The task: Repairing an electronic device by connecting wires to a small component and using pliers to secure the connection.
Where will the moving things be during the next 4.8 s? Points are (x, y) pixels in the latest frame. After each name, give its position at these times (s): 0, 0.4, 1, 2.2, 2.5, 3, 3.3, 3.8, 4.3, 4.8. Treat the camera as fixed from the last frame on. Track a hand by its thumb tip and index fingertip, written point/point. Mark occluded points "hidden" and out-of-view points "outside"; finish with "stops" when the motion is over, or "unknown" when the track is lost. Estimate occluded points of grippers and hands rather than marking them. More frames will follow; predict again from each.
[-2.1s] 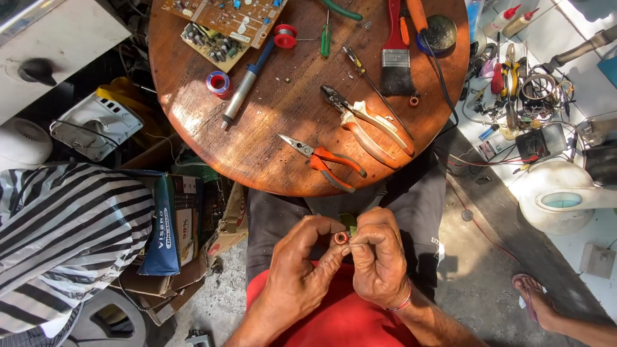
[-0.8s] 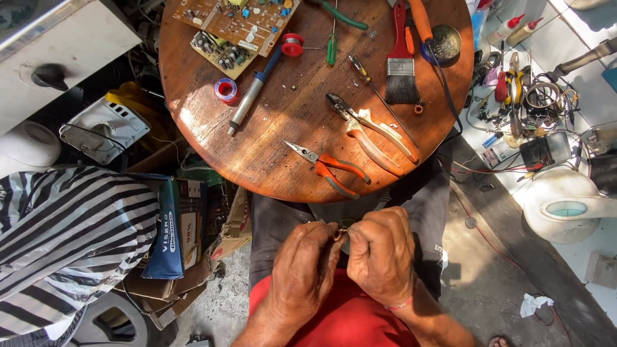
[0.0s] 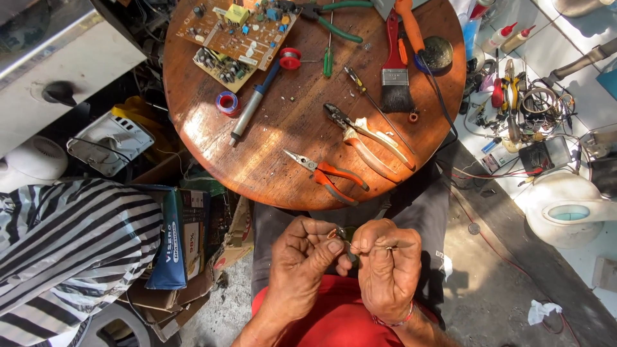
small red ring coil component: (337, 234) (338, 234) (335, 231) (354, 245) (360, 249) (353, 240) (357, 240) (343, 228) (350, 234) (347, 236)
thin copper wire: (386, 248) (380, 245) (346, 244) hidden hidden hidden hidden hidden (361, 252) (361, 247)
left hand: (339, 244)/(333, 233) (328, 230)/(327, 244) (327, 231)/(327, 233) (353, 256)/(350, 240) (356, 259)/(355, 244) (352, 250)/(343, 238) (360, 250)/(349, 239) (345, 242)/(331, 227) (350, 243)/(349, 220) (338, 237)/(348, 217)
right hand: (381, 249)/(379, 247) (378, 246)/(379, 245) (359, 257)/(360, 251) (365, 256)/(363, 248) (364, 254)/(378, 248) (365, 243)/(371, 239) (366, 244)/(372, 239) (354, 234)/(353, 233) (373, 250)/(367, 254) (358, 248)/(358, 242)

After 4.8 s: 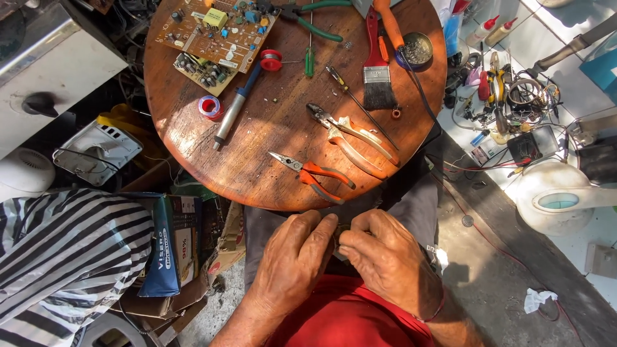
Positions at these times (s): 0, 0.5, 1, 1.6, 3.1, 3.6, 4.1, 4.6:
small red ring coil component: (331, 233) (329, 234) (328, 227) (346, 220) hidden hidden hidden (332, 207)
thin copper wire: (344, 244) (343, 239) (339, 231) hidden hidden hidden hidden (357, 215)
left hand: (323, 234)/(331, 214) (330, 244)/(333, 225) (329, 241)/(327, 217) (347, 231)/(346, 212) (317, 212)/(330, 193) (334, 216)/(337, 192) (334, 217)/(343, 194) (335, 218)/(331, 201)
right hand: (342, 244)/(343, 239) (375, 236)/(366, 238) (349, 236)/(344, 228) (361, 230)/(352, 227) (343, 210)/(335, 208) (335, 232)/(345, 214) (346, 231)/(343, 216) (397, 224)/(390, 227)

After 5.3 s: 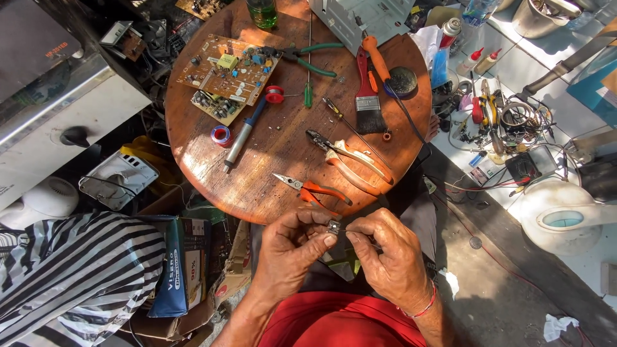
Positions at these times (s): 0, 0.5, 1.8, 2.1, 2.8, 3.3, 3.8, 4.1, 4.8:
small red ring coil component: (334, 227) (341, 225) (346, 228) (352, 232) (343, 224) (336, 218) (340, 225) (329, 213) (333, 223)
thin copper wire: (345, 230) (362, 231) hidden hidden hidden (344, 231) (343, 237) (342, 241) (354, 229)
left hand: (333, 240)/(328, 219) (339, 234)/(341, 217) (350, 238)/(345, 225) (355, 242)/(352, 229) (340, 229)/(341, 205) (335, 232)/(336, 210) (335, 228)/(329, 205) (331, 221)/(330, 208) (333, 234)/(334, 214)
right hand: (350, 233)/(351, 230) (356, 232)/(360, 232) (361, 241)/(353, 234) (362, 238)/(362, 230) (346, 226)/(341, 215) (350, 253)/(351, 249) (341, 238)/(342, 226) (360, 269)/(353, 272) (348, 243)/(352, 223)

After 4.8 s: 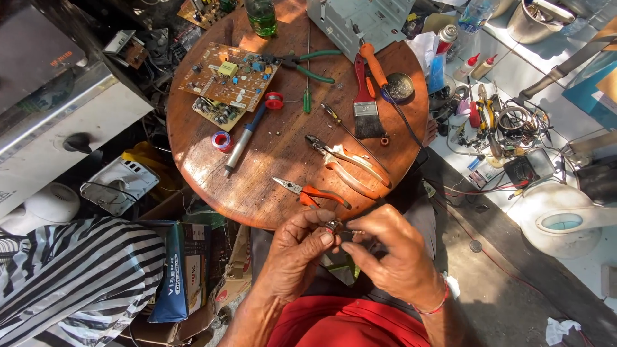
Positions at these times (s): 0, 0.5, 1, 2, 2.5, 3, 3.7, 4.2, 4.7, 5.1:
small red ring coil component: (332, 227) (328, 228) (330, 225) (340, 239) (341, 237) (333, 227) (333, 230) (314, 220) (327, 226) (326, 231)
thin copper wire: (352, 232) (347, 235) hidden hidden hidden hidden (344, 239) (352, 231) (358, 222) (370, 210)
left hand: (331, 237)/(332, 218) (326, 238)/(321, 218) (330, 239)/(324, 221) (338, 248)/(334, 245) (340, 246)/(336, 237) (330, 233)/(328, 231) (334, 237)/(337, 217) (315, 228)/(313, 211) (329, 234)/(324, 218) (325, 240)/(317, 224)
right hand: (346, 247)/(350, 226) (337, 240)/(338, 232) (343, 234)/(339, 231) (346, 247)/(352, 235) (349, 243)/(350, 236) (351, 249)/(355, 232) (353, 267)/(349, 258) (400, 232)/(401, 248) (431, 297)/(410, 276) (339, 242)/(340, 234)

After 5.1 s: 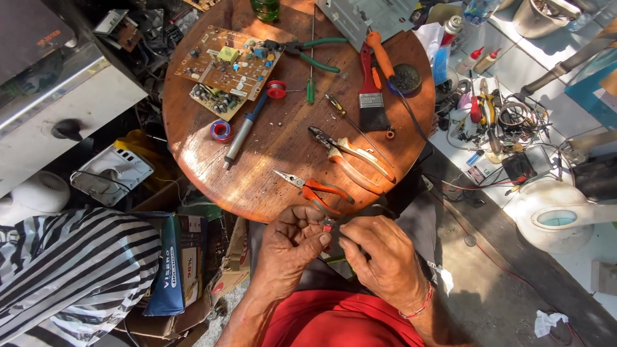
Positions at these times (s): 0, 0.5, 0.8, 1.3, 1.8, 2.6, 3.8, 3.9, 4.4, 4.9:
small red ring coil component: (329, 227) (344, 236) (347, 239) (348, 242) (352, 247) (343, 243) (304, 201) (309, 206) (318, 224) (325, 230)
thin copper wire: (376, 206) (388, 209) hidden hidden hidden hidden (354, 231) (361, 233) (369, 224) (386, 200)
left hand: (328, 237)/(320, 219) (344, 246)/(340, 230) (348, 248)/(343, 236) (349, 247)/(346, 239) (354, 256)/(346, 259) (344, 248)/(335, 248) (306, 209)/(301, 194) (314, 213)/(305, 197) (321, 234)/(318, 214) (324, 241)/(318, 221)
right hand: (343, 239)/(344, 231) (358, 241)/(357, 236) (360, 239)/(359, 240) (352, 246)/(353, 243) (355, 260)/(359, 252) (355, 255)/(358, 236) (411, 266)/(392, 266) (429, 261)/(420, 265) (427, 207)/(421, 197) (341, 245)/(341, 232)

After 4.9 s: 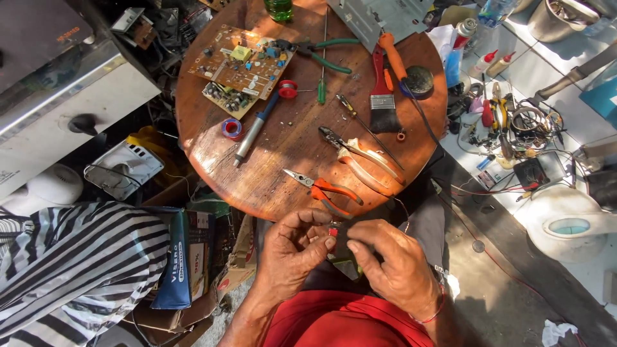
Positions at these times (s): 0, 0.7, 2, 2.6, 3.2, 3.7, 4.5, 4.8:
small red ring coil component: (334, 230) (348, 247) (361, 244) (356, 239) (359, 229) (363, 226) (400, 217) (394, 216)
thin copper wire: (397, 202) (397, 209) hidden (369, 219) (368, 228) (338, 229) (350, 226) (327, 249)
left hand: (333, 241)/(328, 221) (354, 260)/(349, 242) (356, 250)/(358, 237) (354, 247)/(350, 242) (349, 237)/(355, 236) (335, 241)/(341, 237) (307, 243)/(309, 241) (319, 273)/(319, 270)
right hand: (351, 246)/(351, 233) (359, 251)/(361, 242) (365, 249)/(379, 242) (363, 249)/(363, 243) (361, 237)/(355, 222) (366, 233)/(359, 222) (398, 224)/(401, 208) (391, 221)/(393, 209)

